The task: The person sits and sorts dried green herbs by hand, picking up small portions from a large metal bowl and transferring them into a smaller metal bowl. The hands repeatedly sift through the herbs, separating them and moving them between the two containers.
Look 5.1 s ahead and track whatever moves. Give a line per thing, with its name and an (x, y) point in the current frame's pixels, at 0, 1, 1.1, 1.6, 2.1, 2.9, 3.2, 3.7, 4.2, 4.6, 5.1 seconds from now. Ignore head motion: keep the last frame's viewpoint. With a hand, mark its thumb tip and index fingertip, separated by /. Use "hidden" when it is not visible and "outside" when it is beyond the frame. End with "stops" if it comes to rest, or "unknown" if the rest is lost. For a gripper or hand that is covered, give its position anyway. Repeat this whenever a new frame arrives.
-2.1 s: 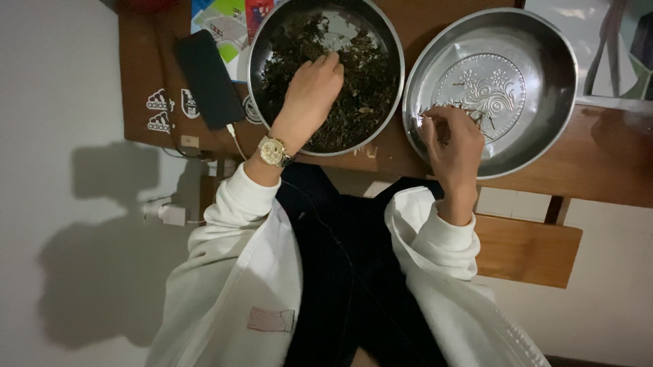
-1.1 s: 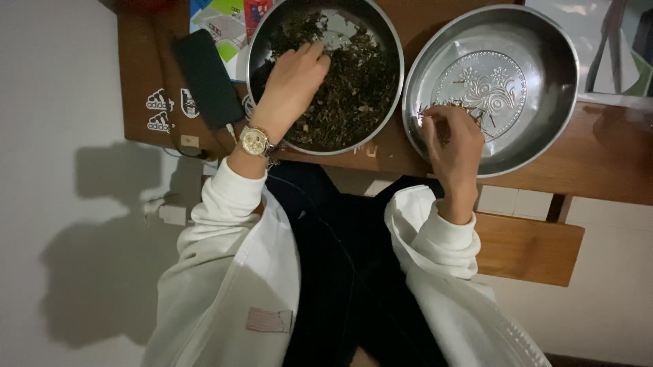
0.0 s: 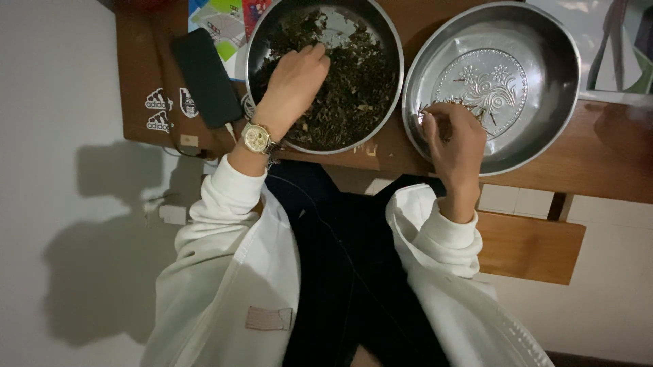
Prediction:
left hand: (303, 77)/(318, 75) (313, 78)/(320, 76) (312, 78)/(319, 72) (316, 91)/(309, 84) (317, 127)/(311, 123) (302, 130)/(314, 119) (302, 130)/(314, 119) (303, 131)/(314, 120) (312, 126)/(319, 121) (309, 130)/(317, 123) (310, 130)/(316, 127)

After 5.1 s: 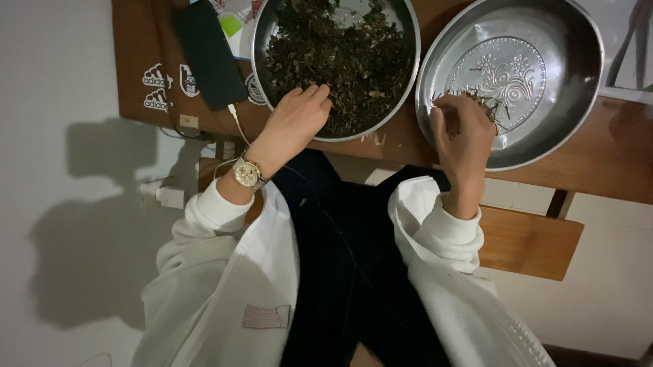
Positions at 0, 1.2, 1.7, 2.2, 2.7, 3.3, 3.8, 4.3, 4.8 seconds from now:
left hand: (314, 113)/(321, 110) (322, 110)/(332, 104) (310, 114)/(327, 104) (307, 116)/(320, 107) (310, 111)/(318, 104) (325, 100)/(320, 101) (332, 99)/(328, 106) (331, 100)/(330, 97) (341, 109)/(340, 103)
right hand: (438, 104)/(437, 99) (441, 104)/(439, 99) (439, 104)/(436, 102) (439, 104)/(438, 101) (438, 104)/(438, 101) (375, 111)/(376, 105) (347, 104)/(345, 105) (349, 105)/(349, 103) (352, 111)/(350, 109)

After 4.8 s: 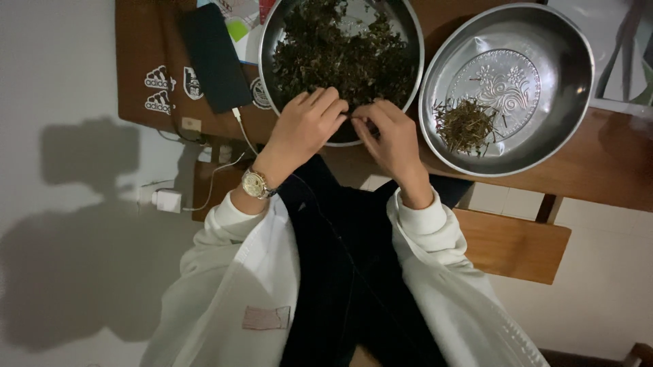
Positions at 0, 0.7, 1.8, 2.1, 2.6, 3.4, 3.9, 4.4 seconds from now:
thin dried herb stem: (349, 115) (354, 117) (476, 102) hidden hidden hidden hidden hidden
small dried herb sprig: hidden hidden hidden (338, 108) (344, 105) (350, 103) (355, 109) hidden
left hand: (344, 114)/(343, 108) (350, 112)/(346, 112) (332, 105)/(329, 110) (334, 109)/(331, 113) (338, 105)/(336, 108) (344, 106)/(342, 107) (314, 101)/(312, 105) (309, 99)/(309, 103)
right hand: (355, 116)/(354, 114) (359, 117)/(358, 114) (482, 101)/(486, 110) (439, 103)/(445, 106) (358, 107)/(357, 99) (354, 105)/(353, 99) (357, 112)/(359, 103) (367, 79)/(373, 67)

